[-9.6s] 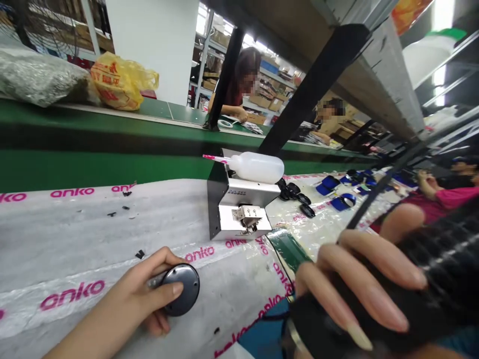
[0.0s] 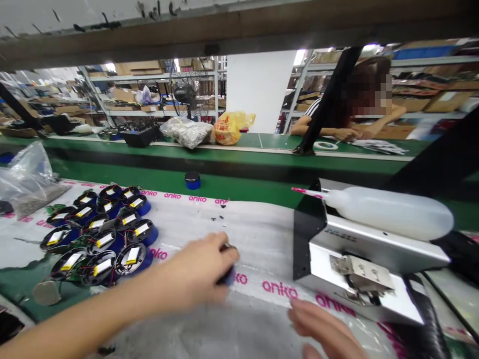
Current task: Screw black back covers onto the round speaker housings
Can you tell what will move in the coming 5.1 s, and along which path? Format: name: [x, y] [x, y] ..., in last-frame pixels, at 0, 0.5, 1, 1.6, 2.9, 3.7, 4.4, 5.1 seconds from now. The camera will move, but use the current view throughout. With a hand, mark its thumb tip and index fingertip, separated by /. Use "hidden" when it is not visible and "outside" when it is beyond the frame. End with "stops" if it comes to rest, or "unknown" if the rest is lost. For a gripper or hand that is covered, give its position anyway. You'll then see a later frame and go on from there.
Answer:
round blue speaker housing: [225, 265] [250, 299] [249, 299] [247, 283] [243, 280] [256, 293] [255, 291] [254, 288]
round grey-backed circuit board: hidden hidden [250, 277] [245, 274] [261, 283] [269, 306] [265, 306] [260, 288]
left hand: [222, 282]/[233, 261] [218, 218]/[217, 215] [238, 248]/[226, 242] [234, 256]/[231, 253] [255, 297]/[260, 258] [259, 319]/[268, 271] [267, 282]/[273, 280] [256, 282]/[269, 273]

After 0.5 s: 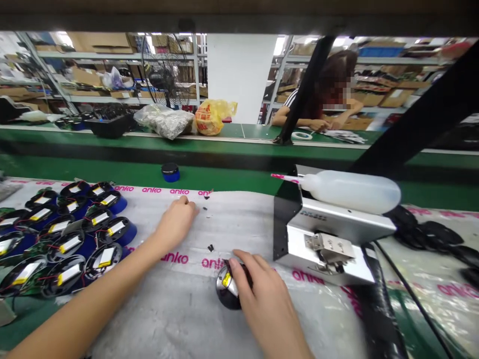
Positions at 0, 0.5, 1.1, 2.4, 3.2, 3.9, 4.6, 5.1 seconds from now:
round blue speaker housing: [233, 284] [231, 285] [229, 270] [225, 268] [239, 278] [237, 276] [236, 273] [237, 272]
round grey-backed circuit board: hidden [232, 264] [227, 262] [242, 269] [250, 289] [246, 289] [242, 273] [240, 270]
left hand: [200, 210]/[199, 207] [220, 237]/[208, 233] [216, 246]/[213, 243] [237, 283]/[241, 244] [241, 301]/[250, 256] [249, 267]/[254, 263] [238, 268]/[251, 258] [239, 262]/[250, 255]
right hand: [234, 260]/[231, 254] [234, 275]/[234, 253] [228, 277]/[231, 252] [245, 281]/[241, 252] [246, 297]/[251, 270] [239, 304]/[245, 273] [241, 284]/[238, 258] [242, 282]/[237, 265]

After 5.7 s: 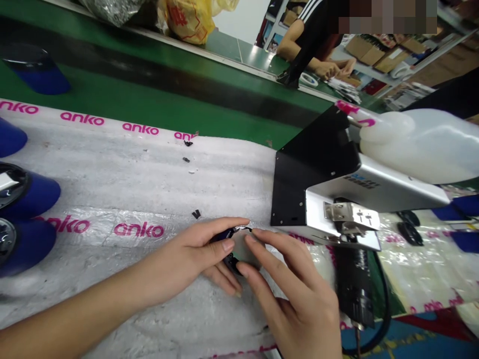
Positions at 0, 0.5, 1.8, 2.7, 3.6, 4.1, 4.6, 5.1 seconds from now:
round blue speaker housing: [239, 249] [238, 251] [239, 251] [243, 250] [240, 245] [245, 250] [250, 254] [240, 262]
round black back cover: hidden hidden hidden hidden hidden [433, 233] outside [339, 312]
round grey-backed circuit board: [244, 247] [244, 250] [244, 249] [245, 248] [244, 243] [248, 248] [252, 254] [244, 261]
left hand: [244, 238]/[251, 222] [243, 239]/[251, 222] [246, 239]/[252, 223] [246, 230]/[251, 224] [262, 246]/[249, 227] unknown
right hand: [248, 262]/[245, 240] [246, 265]/[245, 244] [248, 265]/[244, 244] [249, 262]/[246, 245] [249, 268]/[250, 246] [458, 225]/[468, 225] [469, 338]/outside [345, 345]/[358, 280]

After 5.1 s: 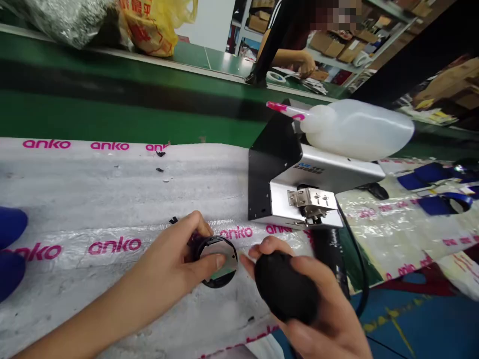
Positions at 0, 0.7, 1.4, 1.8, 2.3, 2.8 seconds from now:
round blue speaker housing: [215, 260] [214, 263] [200, 266] [197, 264] [194, 264] [212, 263]
round black back cover: [287, 288] [249, 274] [213, 265] [211, 267] [212, 266] [220, 265]
left hand: [223, 250]/[209, 246] [223, 252]/[206, 251] [201, 258]/[206, 246] [198, 261]/[204, 246] [194, 273]/[208, 246] [229, 267]/[228, 252]
right hand: [295, 317]/[297, 257] [238, 292]/[247, 264] [215, 293]/[201, 238] [218, 290]/[199, 245] [212, 291]/[202, 246] [348, 233]/[369, 219]

